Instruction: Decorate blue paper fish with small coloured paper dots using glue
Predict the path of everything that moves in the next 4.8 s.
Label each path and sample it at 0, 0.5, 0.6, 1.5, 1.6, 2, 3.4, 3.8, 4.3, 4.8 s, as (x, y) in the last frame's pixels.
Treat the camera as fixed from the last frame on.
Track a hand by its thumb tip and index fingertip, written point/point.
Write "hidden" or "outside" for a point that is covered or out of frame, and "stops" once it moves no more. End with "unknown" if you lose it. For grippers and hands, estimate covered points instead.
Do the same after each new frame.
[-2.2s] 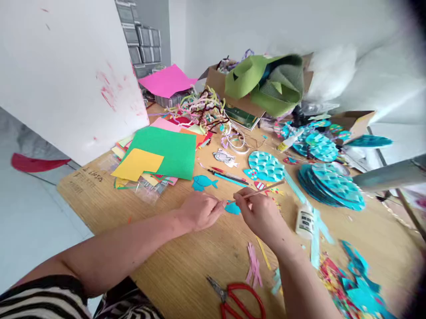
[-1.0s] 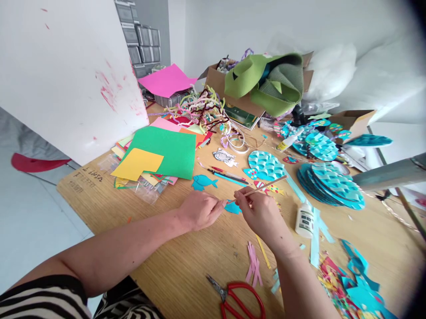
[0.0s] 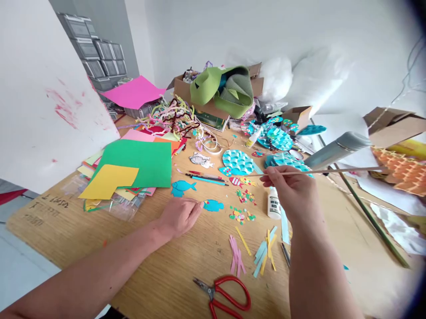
long wooden stick: (308, 172) (280, 175) (279, 176) (278, 178) (279, 178) (276, 177) (264, 177) (232, 185) (272, 176) (272, 177)
right hand: (268, 167)/(265, 174) (264, 185)/(259, 188) (265, 187)/(258, 188) (264, 187)/(261, 195) (265, 187)/(261, 194) (265, 185)/(261, 194) (242, 184)/(241, 194) (221, 196)/(218, 202) (259, 183)/(256, 191) (261, 183)/(257, 191)

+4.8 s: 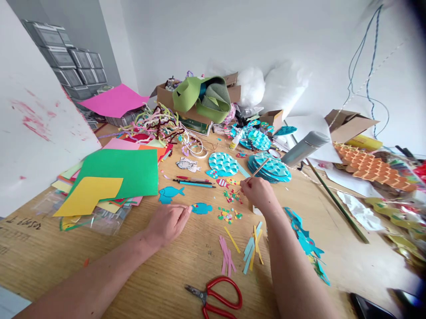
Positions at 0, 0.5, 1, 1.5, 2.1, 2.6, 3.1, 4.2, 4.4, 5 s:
long wooden stick: (254, 175) (255, 175) (259, 173) (258, 173) (256, 172) (226, 188) (254, 174) (258, 174) (261, 173) (219, 184)

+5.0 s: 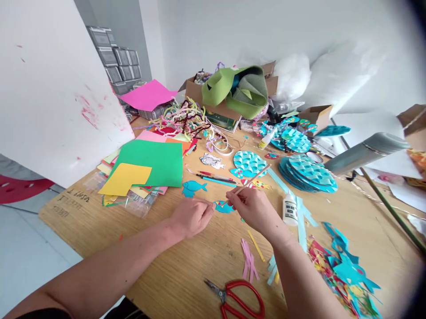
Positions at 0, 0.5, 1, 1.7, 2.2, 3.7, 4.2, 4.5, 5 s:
long wooden stick: (248, 184) (239, 187) stops
left hand: (214, 205)/(210, 219) (214, 205)/(209, 218) (214, 205)/(209, 217) (214, 205)/(210, 217) (215, 205)/(210, 217) (215, 205)/(210, 217) (215, 207)/(214, 215) (215, 207)/(219, 205) (209, 212)/(221, 208)

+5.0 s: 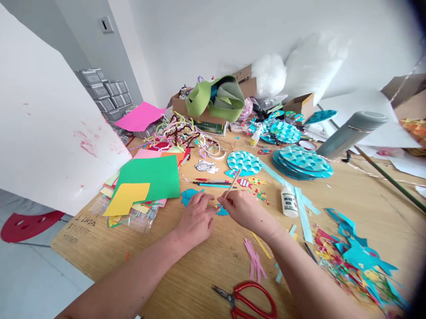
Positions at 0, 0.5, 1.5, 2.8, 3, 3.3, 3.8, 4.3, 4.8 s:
long wooden stick: (230, 188) (237, 182) (240, 185) (287, 170) (284, 172) (285, 173) (291, 172) (290, 172) (284, 178)
left hand: (208, 217)/(220, 211) (209, 217)/(221, 212) (208, 217)/(217, 219) stops
right hand: (221, 198)/(226, 209) (224, 193)/(227, 205) (230, 197)/(233, 208) (271, 179)/(269, 187) (269, 180)/(268, 187) (269, 180)/(268, 187) (272, 182)/(271, 188) (273, 181)/(271, 188) (266, 187)/(269, 196)

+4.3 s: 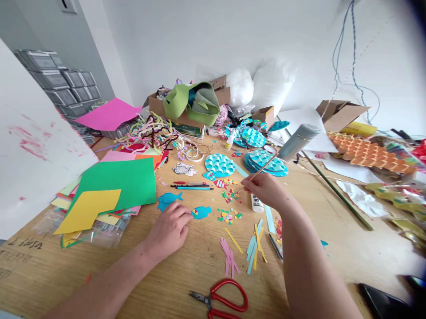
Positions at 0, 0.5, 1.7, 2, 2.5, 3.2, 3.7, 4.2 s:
long wooden stick: (257, 173) (252, 178) (243, 177) (221, 186) (212, 189) (210, 191) stops
right hand: (244, 182)/(243, 188) (238, 187)/(241, 195) (221, 189)/(225, 200) (204, 197)/(210, 210) (199, 201)/(205, 215) (198, 203)/(203, 216) stops

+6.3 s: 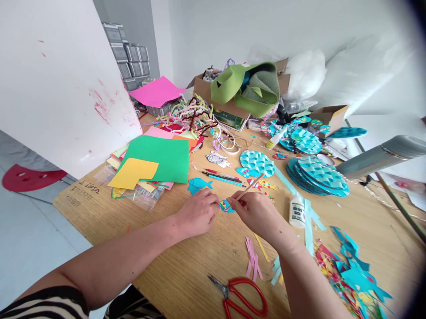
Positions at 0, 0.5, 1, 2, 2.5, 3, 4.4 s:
long wooden stick: (246, 190) (245, 190) (245, 190) (244, 191) (244, 191) (244, 192) (259, 185)
right hand: (231, 199)/(230, 208) (231, 199)/(231, 209) (230, 199)/(230, 208) (230, 199)/(229, 208) (230, 199)/(229, 208) (230, 198)/(229, 208) (241, 191)/(241, 204)

